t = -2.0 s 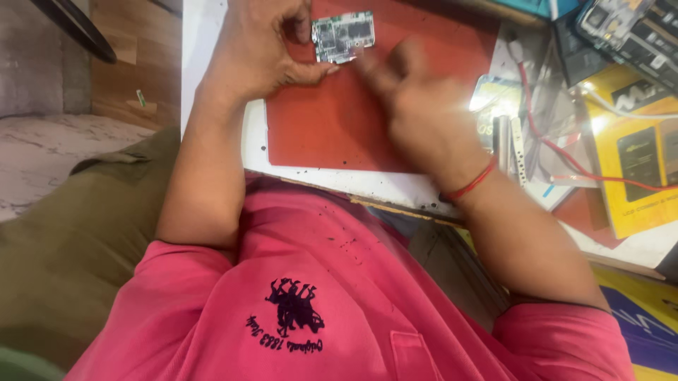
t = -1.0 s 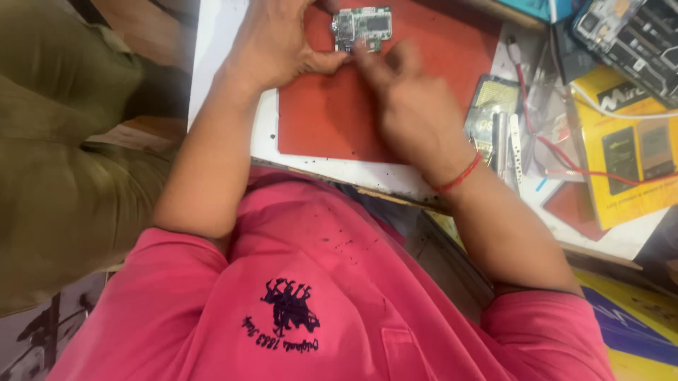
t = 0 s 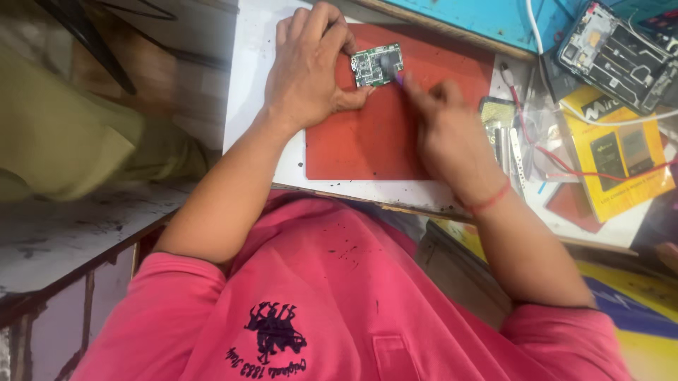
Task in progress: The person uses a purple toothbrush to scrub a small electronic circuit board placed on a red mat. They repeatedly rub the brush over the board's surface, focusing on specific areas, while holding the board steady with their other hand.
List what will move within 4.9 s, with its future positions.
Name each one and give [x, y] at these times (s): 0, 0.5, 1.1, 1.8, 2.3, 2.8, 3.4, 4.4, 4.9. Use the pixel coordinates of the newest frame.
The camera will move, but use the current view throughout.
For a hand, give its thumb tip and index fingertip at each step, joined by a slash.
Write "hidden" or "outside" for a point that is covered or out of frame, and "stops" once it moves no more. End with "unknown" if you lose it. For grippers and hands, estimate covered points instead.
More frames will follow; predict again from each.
purple toothbrush: [400, 78] [396, 77] [381, 76] [400, 67] [377, 74] [390, 79] [403, 58] [380, 68] [377, 57]
small green circuit board: [377, 66] [379, 67] [381, 72] [389, 57] [391, 54] [393, 55] [388, 50] [381, 52] [387, 44]
left hand: [366, 90]/[348, 52] [366, 89]/[353, 52] [366, 92]/[354, 60] [368, 88]/[358, 50] [368, 86]/[362, 41] [371, 85]/[363, 44] [369, 82]/[361, 43] [360, 73]/[359, 36] [369, 83]/[360, 59]
right hand: [429, 108]/[407, 68] [411, 115]/[393, 76] [408, 106]/[393, 68] [416, 101]/[402, 62] [413, 104]/[392, 69] [415, 114]/[400, 72] [417, 101]/[409, 63] [418, 95]/[396, 61] [387, 98]/[388, 60]

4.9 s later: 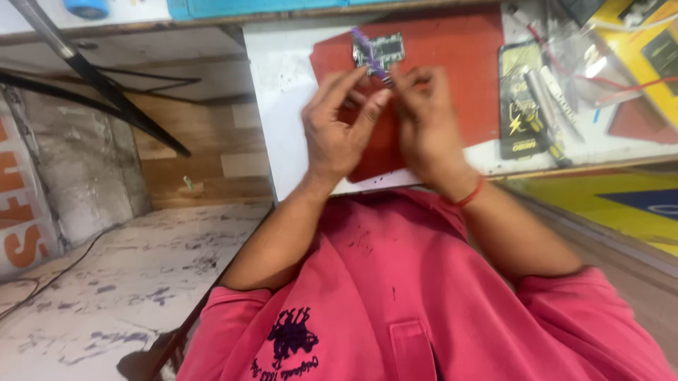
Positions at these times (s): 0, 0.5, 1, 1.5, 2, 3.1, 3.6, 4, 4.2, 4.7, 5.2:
purple toothbrush: [378, 67] [380, 115] [359, 97] [352, 72] [345, 70] [367, 93] [366, 91] [352, 71] [358, 66] [357, 70] [361, 78]
small green circuit board: [378, 51] [378, 51] [389, 62] [373, 72] [374, 68] [367, 69] [373, 71] [377, 71] stops
left hand: [377, 94]/[363, 74] [366, 128]/[378, 125] [345, 137]/[350, 107] [337, 118]/[341, 76] [327, 118]/[332, 79] [340, 122]/[350, 86] [341, 123]/[352, 80] [339, 108]/[349, 68] [345, 116]/[355, 78] [341, 114]/[349, 80] [344, 113]/[350, 84]
right hand: [403, 100]/[390, 66] [399, 108]/[394, 87] [406, 81]/[414, 43] [399, 89]/[399, 62] [403, 75]/[400, 55] [398, 79]/[395, 55] unknown

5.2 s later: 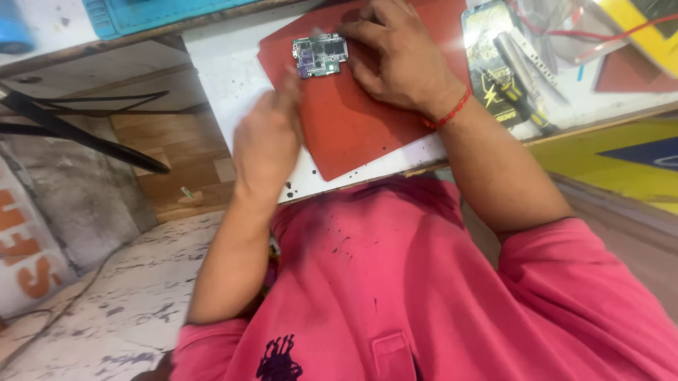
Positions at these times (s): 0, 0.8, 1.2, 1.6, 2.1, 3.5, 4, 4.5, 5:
purple toothbrush: [303, 62] [287, 49] [303, 67] [296, 53] [280, 57] [283, 61] [288, 77] [291, 85] [293, 82]
small green circuit board: [320, 55] [321, 53] [318, 52] [325, 53] hidden [305, 54] [303, 50] [301, 53] [306, 57]
left hand: [292, 105]/[292, 71] [289, 98]/[287, 68] [288, 104]/[292, 72] [291, 107]/[291, 66] [271, 106]/[276, 66] [271, 109]/[280, 70] [269, 112]/[278, 74] [279, 111]/[279, 83] [283, 109]/[285, 81]

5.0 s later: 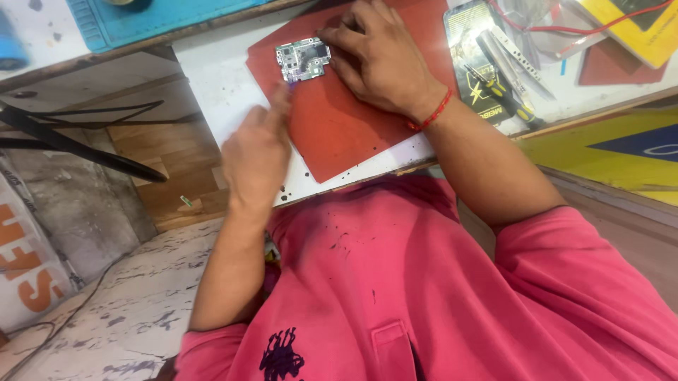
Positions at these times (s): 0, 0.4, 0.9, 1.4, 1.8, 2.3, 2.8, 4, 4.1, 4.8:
purple toothbrush: [291, 84] [294, 83] [290, 78] [301, 77] [285, 64] [280, 60] [271, 56] [285, 75] [255, 54] [421, 24]
small green circuit board: [303, 59] [301, 57] [301, 59] [294, 50] [304, 57] [292, 54] [292, 54] [280, 55] [285, 53] [287, 52]
left hand: [282, 110]/[284, 84] [280, 112]/[280, 82] [272, 103]/[275, 79] [283, 111]/[286, 82] [282, 104]/[284, 71] [273, 110]/[277, 74] [263, 108]/[268, 69] [261, 118]/[269, 72] [249, 105]/[250, 63] [319, 120]/[316, 119]
right hand: [338, 58]/[328, 35] [340, 60]/[330, 36] [339, 59]/[329, 36] [332, 52]/[319, 25] [338, 53]/[324, 22] [327, 53]/[313, 25] [329, 49]/[313, 23] [323, 55]/[307, 26] [323, 53]/[306, 26] [410, 47]/[384, 54]

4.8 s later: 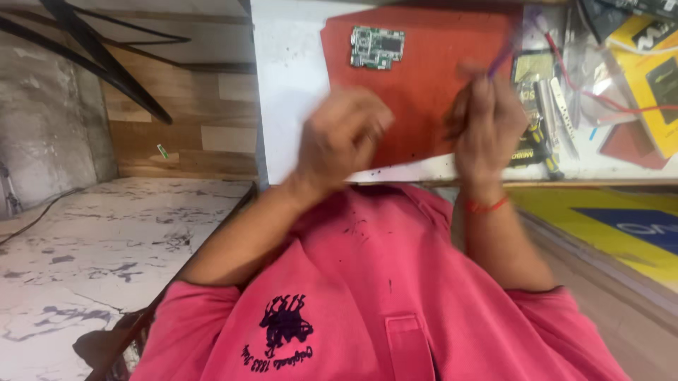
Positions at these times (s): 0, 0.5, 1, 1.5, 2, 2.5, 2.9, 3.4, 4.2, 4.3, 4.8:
purple toothbrush: [496, 66] [412, 76] hidden hidden hidden [472, 60] [426, 42] [416, 51] [405, 71] [404, 82] [408, 56]
small green circuit board: [377, 48] [389, 53] [410, 21] [410, 21] [410, 21] [410, 21] [408, 30] [398, 19] [398, 19] [398, 19] [400, 31]
left hand: [382, 119]/[378, 118] [377, 73]/[370, 27] [468, 181]/[453, 130] [518, 163]/[511, 114] [421, 123]/[414, 97] [401, 74]/[381, 46] [391, 77]/[383, 14] [485, 148]/[508, 100] [560, 273]/[591, 234] [545, 272]/[573, 235] [389, 73]/[377, 28]
right hand: [480, 81]/[451, 80] [428, 103]/[422, 65] [465, 100]/[469, 62] [474, 49]/outside [451, 98]/[445, 52] [474, 90]/[477, 41] [447, 100]/[434, 49] [438, 109]/[447, 74] [416, 110]/[415, 81] [419, 100]/[427, 72] [436, 98]/[410, 57]

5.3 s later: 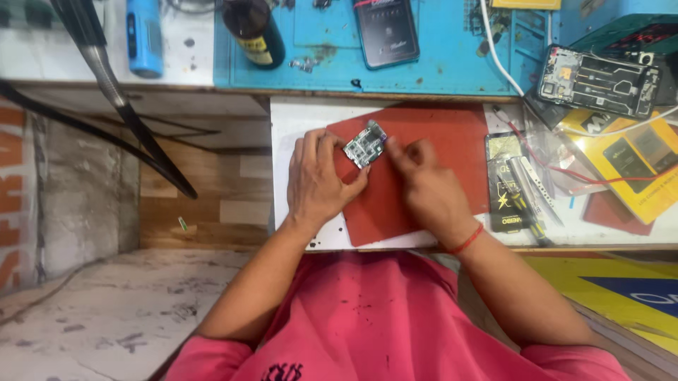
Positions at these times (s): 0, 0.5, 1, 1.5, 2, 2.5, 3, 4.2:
purple toothbrush: [387, 141] [369, 155] [371, 169] [359, 154] [372, 146] [377, 134] [378, 127] [360, 159]
small green circuit board: [366, 145] [364, 147] [364, 152] [360, 144] [358, 141] [347, 138] [349, 134] [361, 149]
left hand: [365, 169]/[343, 144] [363, 168]/[343, 143] [363, 168]/[342, 146] [352, 169]/[336, 147] [354, 164]/[335, 140] [352, 160]/[329, 128] [356, 163]/[336, 132] [347, 170]/[340, 132]
right hand: [410, 178]/[387, 144] [406, 177]/[380, 147] [402, 185]/[374, 158] [396, 178]/[365, 151] [404, 176]/[377, 149] [404, 171]/[377, 140] [402, 172]/[377, 145] [399, 184]/[369, 154]

